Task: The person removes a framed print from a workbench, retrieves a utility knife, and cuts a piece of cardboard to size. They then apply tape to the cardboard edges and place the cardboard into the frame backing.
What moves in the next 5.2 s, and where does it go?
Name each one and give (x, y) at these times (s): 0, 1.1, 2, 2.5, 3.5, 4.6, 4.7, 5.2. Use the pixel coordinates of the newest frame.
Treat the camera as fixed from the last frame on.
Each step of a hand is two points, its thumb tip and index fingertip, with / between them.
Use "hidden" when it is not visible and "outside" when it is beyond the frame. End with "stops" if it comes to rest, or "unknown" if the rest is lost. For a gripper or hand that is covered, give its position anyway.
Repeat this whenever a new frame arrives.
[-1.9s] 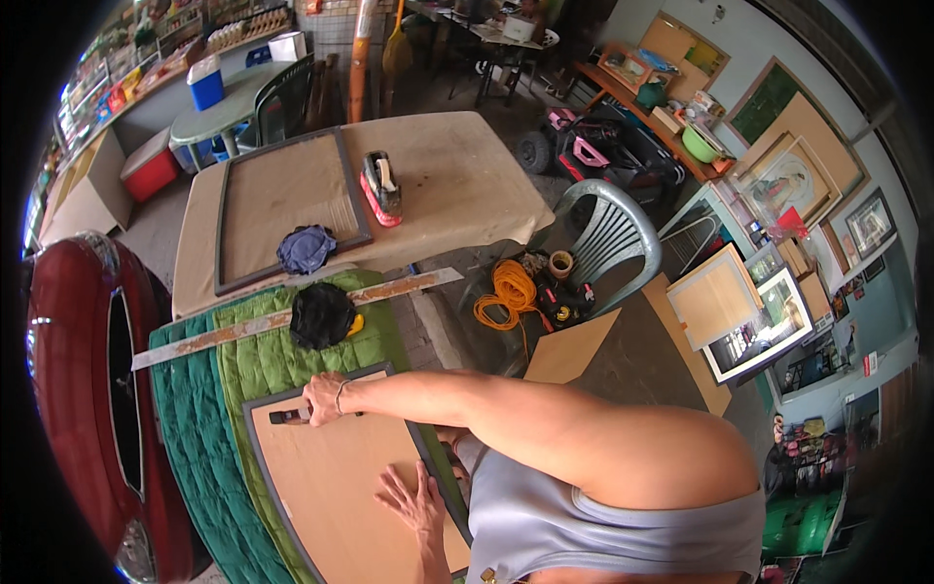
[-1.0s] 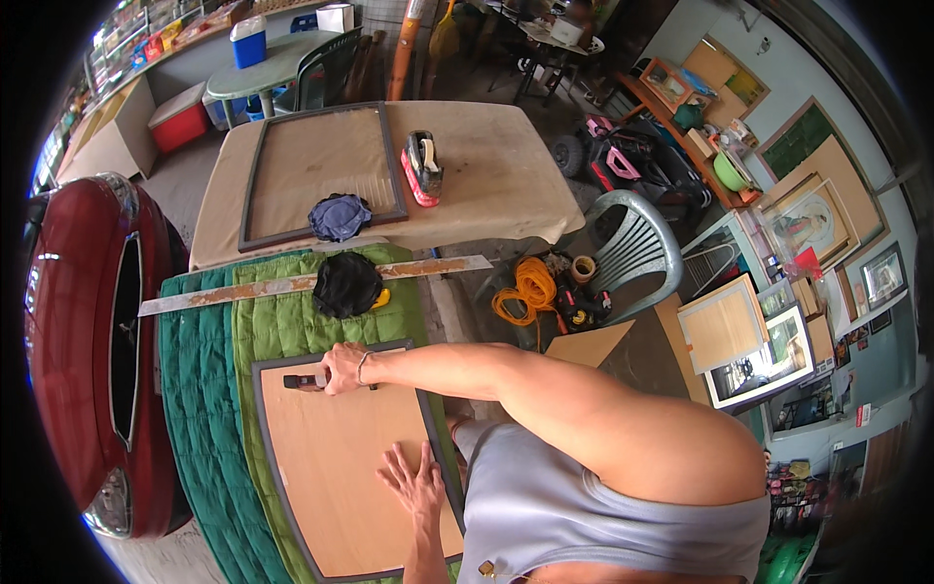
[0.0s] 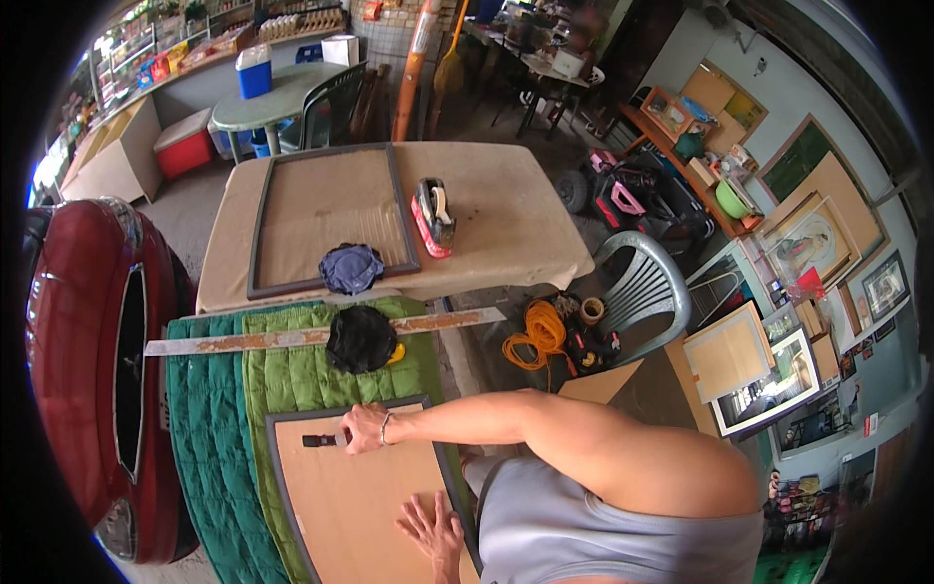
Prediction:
red and black staple gun: (330, 439) (333, 442) (355, 429) (295, 425) (347, 430) (303, 477) (305, 477) (355, 474)
left hand: (452, 517)/(438, 495) (414, 504)/(388, 494) (293, 441)/(279, 445) (293, 437)/(279, 442) (288, 432)/(281, 442) (300, 481)/(290, 483) (300, 483)/(290, 484) (299, 474)/(290, 484)
right hand: (354, 448)/(353, 437) (358, 450)/(359, 437) (371, 445)/(376, 434) (303, 430)/(313, 422) (363, 440)/(361, 433) (312, 482)/(326, 474) (313, 480)/(327, 472) (372, 485)/(375, 479)

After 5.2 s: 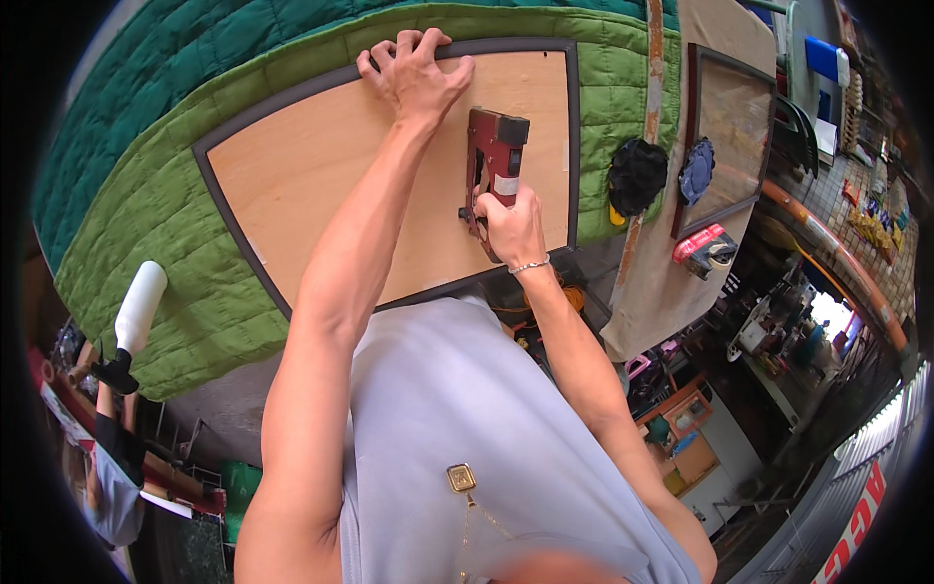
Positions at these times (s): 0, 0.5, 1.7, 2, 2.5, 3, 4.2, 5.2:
red and black staple gun: (495, 168) (461, 151) (424, 194) (412, 195) (333, 136) (351, 206) (245, 178) (435, 234)
left hand: (466, 61)/(443, 44) (385, 81)/(371, 58) (401, 67)/(372, 53) (338, 87)/(319, 65) (325, 98)/(315, 80) (331, 96)/(318, 78) (254, 126)/(254, 106) (231, 143)/(187, 145)
right hand: (484, 198)/(487, 196) (459, 177)/(462, 179) (411, 233)/(418, 221) (400, 233)/(408, 221) (328, 161)/(347, 178) (340, 237)/(352, 236) (239, 200)/(261, 212) (471, 253)/(450, 227)

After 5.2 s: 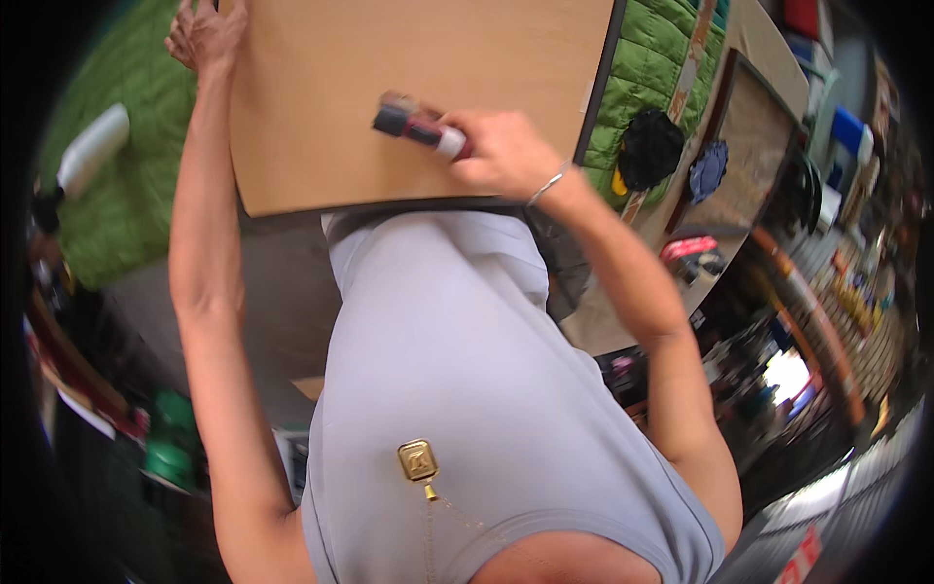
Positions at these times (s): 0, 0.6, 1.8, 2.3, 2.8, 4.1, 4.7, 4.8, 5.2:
red and black staple gun: (426, 128) (586, 166) (585, 183) (565, 122) (563, 128) (519, 171) (503, 111) (503, 105) (488, 114)
left hand: outside (527, 173)/(526, 200) (530, 163)/(539, 189) (554, 171)/(535, 189) (547, 172)/(530, 188) (472, 159)/(471, 178) (478, 160)/(473, 179) (483, 163)/(474, 180) (484, 160)/(460, 181)
right hand: (460, 158)/(444, 128) (622, 153)/(592, 145) (615, 171)/(605, 159) (607, 106)/(565, 107) (600, 113)/(563, 112) (546, 150)/(531, 137) (541, 94)/(507, 97) (539, 88)/(506, 91) (519, 97)/(487, 98)

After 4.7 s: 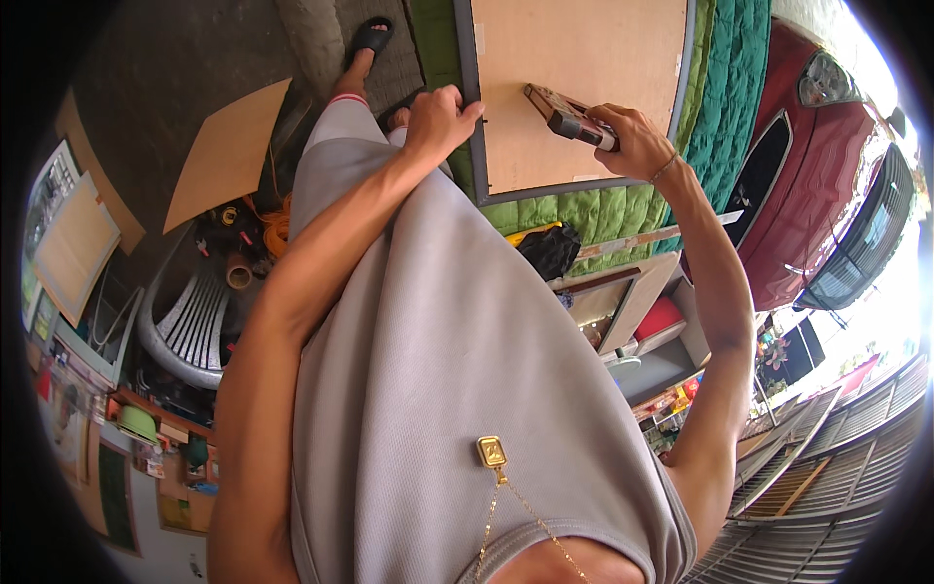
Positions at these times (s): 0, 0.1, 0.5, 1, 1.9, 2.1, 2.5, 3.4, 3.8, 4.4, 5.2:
red and black staple gun: (572, 118) (573, 118) (566, 107) (531, 59) (524, 63) (520, 64) (520, 65) outside outside outside outside
left hand: (483, 110)/(456, 112) (482, 115)/(455, 113) (487, 116)/(453, 100) (490, 71)/(462, 48) (490, 78)/(471, 56) (490, 80)/(472, 59) (494, 83)/(472, 58) (488, 14)/(457, 7) (488, 6)/outside (487, 12)/outside outside
right hand: (603, 144)/(588, 120) (603, 141)/(587, 117) (598, 129)/(582, 104) (572, 76)/(560, 59) (569, 81)/(558, 61) (567, 80)/(557, 62) (571, 78)/(565, 61) (589, 26)/(573, 7) outside outside outside

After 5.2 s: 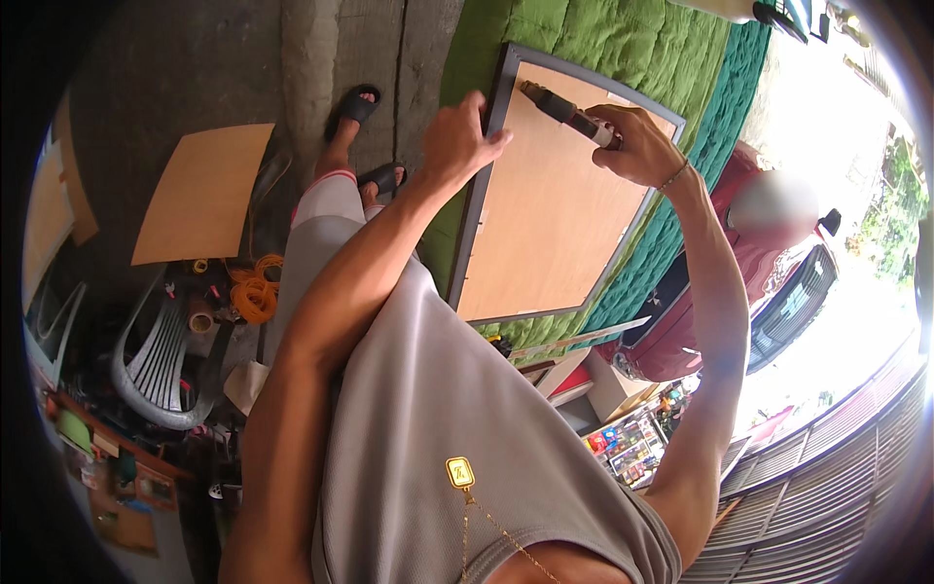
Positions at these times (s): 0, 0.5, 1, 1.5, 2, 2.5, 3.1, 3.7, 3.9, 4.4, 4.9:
red and black staple gun: (571, 115) (564, 105) (593, 182) (640, 197) (673, 161) (666, 168) (637, 164) (632, 148) (632, 149) (598, 155) (597, 138)
left hand: (506, 130)/(481, 116) (513, 98)/(499, 87) (510, 83)/(483, 74) (590, 94)/(598, 61) (637, 125)/(638, 114) (642, 129)/(637, 113) (621, 113)/(619, 100) (602, 112)/(605, 101) (604, 111)/(604, 99) (611, 110)/(606, 92) (561, 97)/(568, 83)
right hand: (599, 152)/(588, 121) (601, 131)/(592, 116) (587, 214)/(585, 204) (631, 213)/(624, 213) (676, 186)/(666, 188) (668, 198)/(663, 202) (636, 191)/(627, 183) (639, 179)/(629, 177) (636, 183)/(630, 184) (601, 191)/(592, 178) (605, 173)/(596, 162)

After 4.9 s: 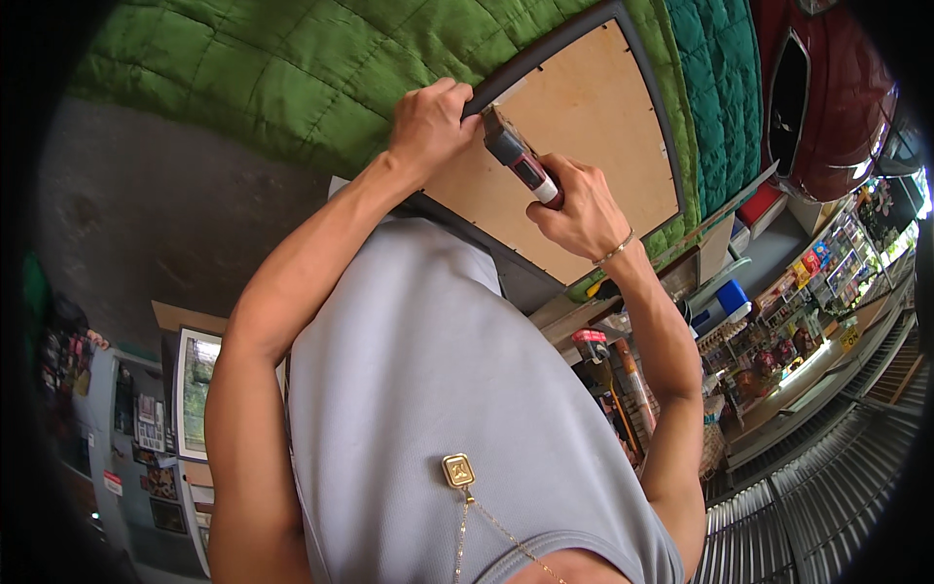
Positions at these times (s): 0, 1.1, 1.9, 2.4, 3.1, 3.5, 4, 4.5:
red and black staple gun: (521, 159) (495, 195) (461, 191) (534, 247) (552, 176) (638, 184) (676, 206) (676, 203)
left hand: (473, 118)/(465, 99) (475, 103)/(457, 86) (421, 154)/(416, 139) (420, 138)/(399, 125) (537, 197)/(538, 177) (618, 195)/(625, 187) (673, 215)/(670, 199) (677, 209)/(675, 198)
right hand: (543, 208)/(542, 177) (506, 247)/(508, 214) (480, 235)/(492, 219) (526, 270)/(525, 257) (634, 217)/(636, 217) (645, 191)/(650, 190) (649, 193)/(651, 192) (647, 176)/(644, 176)

